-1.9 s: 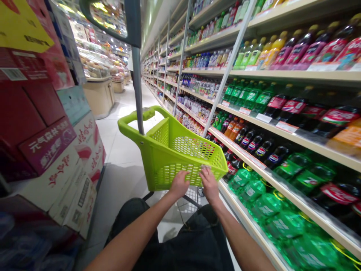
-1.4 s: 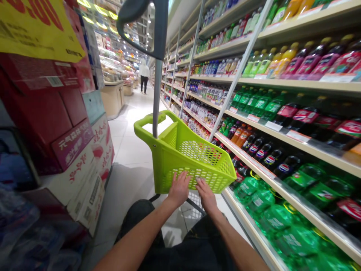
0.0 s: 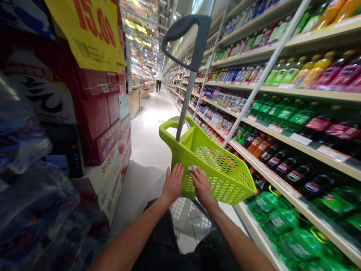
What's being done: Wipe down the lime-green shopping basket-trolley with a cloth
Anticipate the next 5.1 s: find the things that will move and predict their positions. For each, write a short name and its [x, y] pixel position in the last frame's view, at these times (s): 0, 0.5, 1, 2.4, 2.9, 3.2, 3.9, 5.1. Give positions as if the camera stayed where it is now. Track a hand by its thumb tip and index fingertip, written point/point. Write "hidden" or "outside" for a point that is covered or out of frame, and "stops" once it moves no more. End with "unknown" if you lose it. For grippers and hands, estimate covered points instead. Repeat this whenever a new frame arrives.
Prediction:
lime-green shopping basket-trolley: [206, 163] [206, 164] [207, 165] [199, 152] [202, 153] [204, 156] [208, 157] [207, 153]
small whitish cloth: [192, 169] [180, 149] [175, 142] [221, 164] [244, 176] [226, 168] [245, 174] [242, 170]
left hand: [180, 181]/[184, 168] [169, 178]/[172, 164] [161, 178]/[164, 163] [185, 159]/[189, 147] [185, 158]/[189, 146] [192, 164]/[198, 152] [196, 164]/[202, 152] [199, 163]/[203, 151]
right hand: [195, 180]/[188, 173] [182, 165]/[176, 158] [176, 160]/[170, 153] [221, 176]/[218, 162] [241, 185]/[238, 172] [226, 181]/[222, 169] [246, 179]/[244, 170] [229, 173]/[228, 163]

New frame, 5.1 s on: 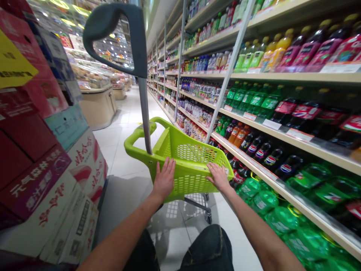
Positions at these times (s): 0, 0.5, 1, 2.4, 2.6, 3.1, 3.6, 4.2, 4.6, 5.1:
small whitish cloth: [221, 170] [234, 174] [213, 169] [199, 165] [204, 165] [199, 164] [162, 156] [161, 182] [165, 167] [188, 159]
left hand: [172, 177]/[175, 162] [174, 178]/[177, 163] [175, 178]/[177, 162] [178, 176]/[181, 161] [176, 176]/[180, 162] [155, 168]/[156, 154] [146, 167]/[149, 149] [146, 168]/[150, 150] [147, 169]/[150, 150] [163, 174]/[168, 158]
right hand: [209, 176]/[207, 166] [235, 178]/[233, 171] [216, 174]/[211, 166] [205, 175]/[198, 163] [208, 176]/[201, 164] [201, 173]/[195, 162] [169, 166]/[161, 156] [163, 185]/[156, 181] [166, 175]/[159, 168] [193, 170]/[186, 159]

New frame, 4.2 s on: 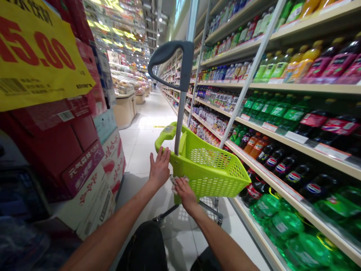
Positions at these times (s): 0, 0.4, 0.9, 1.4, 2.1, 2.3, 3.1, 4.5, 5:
small whitish cloth: [177, 182] [182, 168] [203, 163] [218, 171] [213, 166] [213, 168] [238, 177] [212, 194] [196, 190]
left hand: [165, 167]/[170, 150] [166, 167]/[170, 150] [180, 174]/[185, 159] [187, 173]/[191, 161] [191, 176]/[195, 164] [190, 176]/[195, 163] [192, 177]/[196, 164] [187, 190]/[193, 179] [181, 190]/[187, 177]
right hand: [178, 185]/[172, 180] [182, 175]/[176, 168] [208, 174]/[201, 163] [218, 180]/[212, 170] [211, 177]/[211, 166] [220, 177]/[215, 169] [240, 186]/[236, 176] [217, 198]/[211, 189] [200, 193]/[193, 186]

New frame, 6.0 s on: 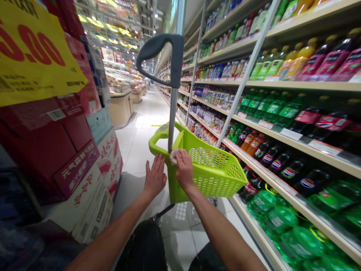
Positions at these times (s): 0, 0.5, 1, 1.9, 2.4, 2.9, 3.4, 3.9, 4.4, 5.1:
lime-green shopping basket-trolley: [198, 165] [200, 168] [200, 169] [202, 164] [203, 157] [197, 155] [191, 152] [189, 153] [195, 155] [191, 162]
small whitish cloth: [175, 156] [180, 147] [166, 146] [187, 162] [185, 158] [190, 163] [188, 156] [184, 159] [192, 153] [201, 165]
left hand: [163, 175]/[164, 159] [165, 160]/[168, 148] [161, 155]/[164, 147] [175, 160]/[177, 153] [182, 160]/[183, 154] [189, 170]/[191, 157] [182, 157]/[187, 149] [181, 161]/[186, 157] [191, 155]/[195, 150] [193, 165]/[198, 161]
right hand: [177, 166]/[173, 158] [186, 149]/[180, 141] [169, 146]/[160, 142] [191, 168]/[185, 158] [191, 167]/[185, 156] [197, 166]/[191, 156] [193, 156]/[193, 146] [191, 162]/[191, 151] [203, 165]/[197, 163] [226, 172]/[220, 170]

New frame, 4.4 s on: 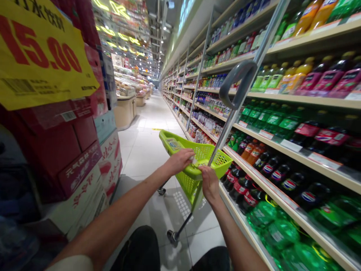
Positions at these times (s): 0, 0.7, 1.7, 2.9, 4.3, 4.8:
lime-green shopping basket-trolley: [196, 161] [192, 168] [183, 166] [185, 164] [186, 165] [189, 164]
small whitish cloth: [193, 159] [202, 171] [177, 155] [188, 154] [188, 156] [196, 158]
left hand: [192, 160]/[196, 156] [194, 171]/[199, 167] [171, 156]/[176, 151] [186, 156]/[191, 151] [189, 159]/[194, 154] [190, 163]/[196, 158]
right hand: [204, 172]/[197, 169] [226, 179]/[220, 177] [204, 171]/[206, 167] [207, 170]/[211, 159] [213, 170]/[219, 157] [205, 168]/[210, 155]

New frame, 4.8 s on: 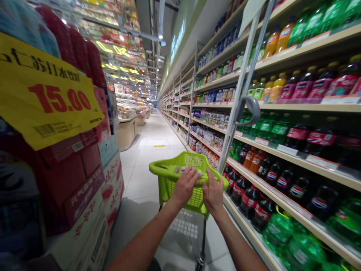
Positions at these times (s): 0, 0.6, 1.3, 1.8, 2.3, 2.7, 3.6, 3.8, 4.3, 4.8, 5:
small whitish cloth: [195, 172] [182, 171] [163, 166] [177, 170] [194, 175] [188, 172] [223, 180] [199, 181] [204, 181] [199, 175] [196, 174]
left hand: [189, 179]/[194, 173] [175, 179]/[181, 172] [162, 174]/[166, 166] [177, 181]/[182, 172] [191, 182]/[197, 175] [189, 182]/[195, 173] [189, 190]/[187, 172] [194, 191]/[193, 175] [193, 190]/[192, 175] [188, 189]/[188, 177] [188, 190]/[188, 178]
right hand: [204, 182]/[207, 169] [203, 185]/[205, 172] [203, 185]/[203, 172] [203, 185]/[203, 174] [205, 186]/[207, 173] [211, 190]/[212, 175] [222, 183]/[222, 174] [205, 186]/[203, 175] [209, 185]/[206, 174] [207, 176]/[206, 166] [196, 174]/[195, 167]

